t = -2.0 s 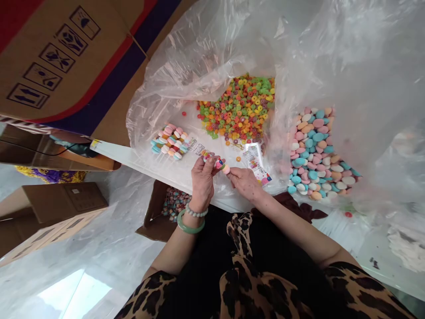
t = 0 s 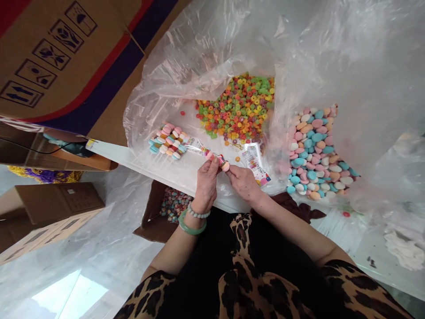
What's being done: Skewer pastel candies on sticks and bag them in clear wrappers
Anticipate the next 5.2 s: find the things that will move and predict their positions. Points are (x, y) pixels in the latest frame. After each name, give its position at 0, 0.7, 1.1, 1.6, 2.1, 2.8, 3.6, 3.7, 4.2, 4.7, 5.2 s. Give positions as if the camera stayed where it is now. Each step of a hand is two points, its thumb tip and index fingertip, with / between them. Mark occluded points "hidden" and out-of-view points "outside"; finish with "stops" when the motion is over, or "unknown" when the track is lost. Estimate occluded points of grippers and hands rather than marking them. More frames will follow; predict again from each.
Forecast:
clear printed wrapper: (204, 153) (201, 153) (205, 154) (206, 152) (208, 150) (215, 154) (215, 153) (211, 151) (214, 151) (210, 153) (210, 152)
left hand: (217, 157)/(221, 161) (197, 150)/(207, 153) (206, 153)/(214, 152) (219, 159)/(221, 158) (219, 159)/(225, 158) (218, 156)/(220, 160) (220, 157)/(223, 160) (219, 157)/(223, 159) (214, 154)/(221, 159) (214, 155)/(216, 158) (222, 158)/(220, 156)
right hand: (225, 170)/(226, 179) (225, 175)/(232, 185) (222, 176)/(225, 184) (226, 170)/(225, 177) (226, 171)/(225, 177) (230, 167)/(228, 174) (231, 170)/(231, 174) (234, 173)/(233, 176) (230, 167)/(227, 170) stops

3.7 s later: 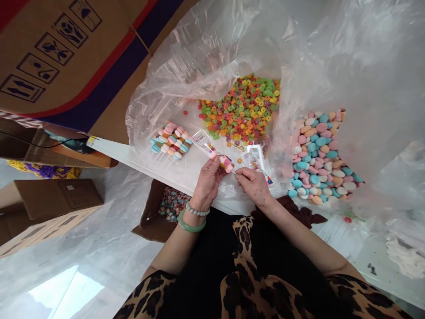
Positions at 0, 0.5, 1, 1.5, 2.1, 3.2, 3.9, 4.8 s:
pastel candy skewer: (221, 159) (221, 156) (217, 159) (213, 155) (209, 159) (196, 166) (222, 167) (206, 154)
clear printed wrapper: (212, 152) (215, 152) (211, 154) (211, 153) (209, 159) (195, 166) (222, 165) (206, 153)
left hand: (220, 158)/(224, 161) (216, 156)/(222, 160) (215, 157)/(217, 159) (224, 159)/(221, 157) (234, 172)/(230, 170) (213, 169)/(224, 173) (230, 178)/(230, 187) (205, 167)/(205, 175)
right hand: (235, 175)/(234, 178) (231, 169)/(228, 172) (230, 169)/(232, 176) (231, 171)/(230, 178) (231, 174)/(229, 181) (221, 193)/(215, 185) (224, 168)/(224, 165) (235, 151)/(234, 154)

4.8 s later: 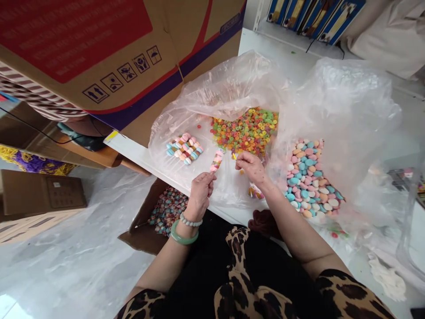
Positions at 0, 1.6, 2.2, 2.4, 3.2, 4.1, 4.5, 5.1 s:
pastel candy skewer: (216, 161) (244, 215) (227, 176) (199, 214) (209, 209) hidden hidden hidden
clear printed wrapper: (216, 160) (246, 216) (229, 174) (198, 218) (209, 209) hidden hidden hidden
gold twist tie: (235, 157) (229, 207) (211, 182) (208, 191) (216, 210) hidden hidden hidden
clear printed wrapper: hidden hidden hidden hidden (257, 179) (257, 179) (240, 182) (191, 177)
left hand: (215, 171)/(213, 179) (226, 206)/(224, 208) (201, 182)/(208, 182) (205, 192)/(213, 200) (207, 211)/(214, 203) (233, 196)/(233, 195) (248, 184)/(245, 186) (192, 168)/(193, 173)

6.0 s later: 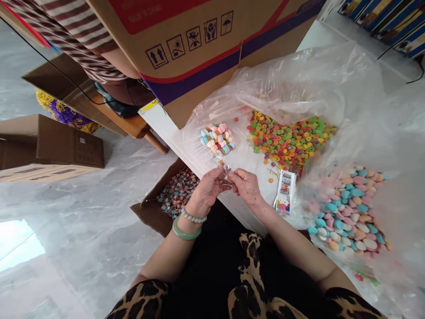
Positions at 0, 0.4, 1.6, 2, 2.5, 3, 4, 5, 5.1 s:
clear printed wrapper: (223, 167) (198, 169) (221, 160) (233, 164) (241, 168) (239, 168) (239, 166) (231, 163) (233, 164)
pastel candy skewer: (212, 144) (212, 144) (256, 177) (256, 183) (249, 179) (243, 173) (242, 166) (235, 164) (237, 165)
left hand: (224, 167)/(227, 170) (202, 164)/(201, 165) (220, 154)/(222, 157) (233, 158)/(230, 162) (248, 174)/(243, 171) (248, 174)/(244, 173) (251, 177)/(247, 177) (247, 173)/(249, 174) (249, 173)/(251, 173)
right hand: (229, 173)/(233, 183) (213, 162)/(212, 170) (273, 198)/(272, 202) (275, 203)/(268, 204) (257, 198)/(258, 199) (253, 188)/(251, 192) (256, 188)/(251, 189) (245, 190)/(244, 187) (246, 187)/(245, 188)

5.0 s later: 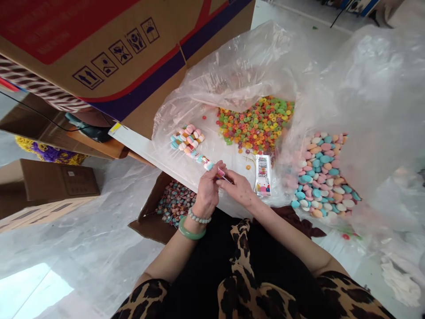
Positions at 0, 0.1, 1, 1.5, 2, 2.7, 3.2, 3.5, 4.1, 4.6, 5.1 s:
clear printed wrapper: (201, 160) (203, 160) (212, 161) (250, 164) (232, 155) (242, 156) (242, 155) (248, 164) (229, 165) (219, 191) (182, 208)
pastel candy skewer: (202, 160) (204, 161) (213, 162) (249, 166) (232, 158) (241, 158) (241, 158) (246, 166) (229, 165) (221, 191) (183, 209)
gold twist tie: hidden hidden hidden hidden (249, 157) (239, 170) (235, 169) (235, 171) (230, 171) (229, 188) (189, 209)
left hand: (217, 166)/(222, 166) (219, 166)/(223, 165) (232, 171)/(235, 168) (246, 179)/(242, 188) (229, 168)/(225, 176) (242, 169)/(237, 176) (242, 170)/(236, 179) (242, 175)/(237, 184) (225, 176)/(225, 179) (226, 197)/(226, 197) (187, 208)/(185, 202)
right hand: (219, 182)/(219, 179) (218, 179)/(219, 180) (228, 173)/(229, 183) (242, 164)/(243, 167) (257, 160)/(253, 162) (241, 171)/(237, 175) (241, 174)/(239, 178) (239, 179)/(237, 173) (229, 172)/(227, 179) (228, 188)/(231, 195) (262, 178)/(267, 174)

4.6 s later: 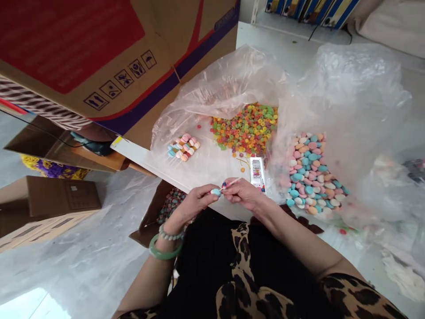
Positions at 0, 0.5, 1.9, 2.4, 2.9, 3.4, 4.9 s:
clear printed wrapper: (214, 192) (181, 213) hidden hidden hidden hidden hidden
pastel candy skewer: (215, 192) (182, 213) hidden hidden hidden hidden hidden
gold twist tie: (222, 189) (188, 213) hidden hidden hidden hidden hidden
clear printed wrapper: (257, 174) (257, 174) (184, 174) (155, 180) (176, 170) (192, 163) (211, 165)
pastel candy skewer: (179, 153) (179, 153) (179, 153) (178, 150) (206, 152) (234, 167) (244, 161)
left hand: (219, 197)/(220, 197) (185, 213)/(184, 207) (186, 171)/(189, 173) (156, 176)/(155, 176) (178, 166)/(180, 169) (197, 160)/(195, 162) (208, 162)/(212, 165)
right hand: (222, 189)/(225, 195) (256, 178)/(261, 175) (193, 172)/(201, 179) (164, 161)/(168, 163) (215, 166)/(218, 168) (244, 183)/(246, 186) (250, 177)/(251, 184)

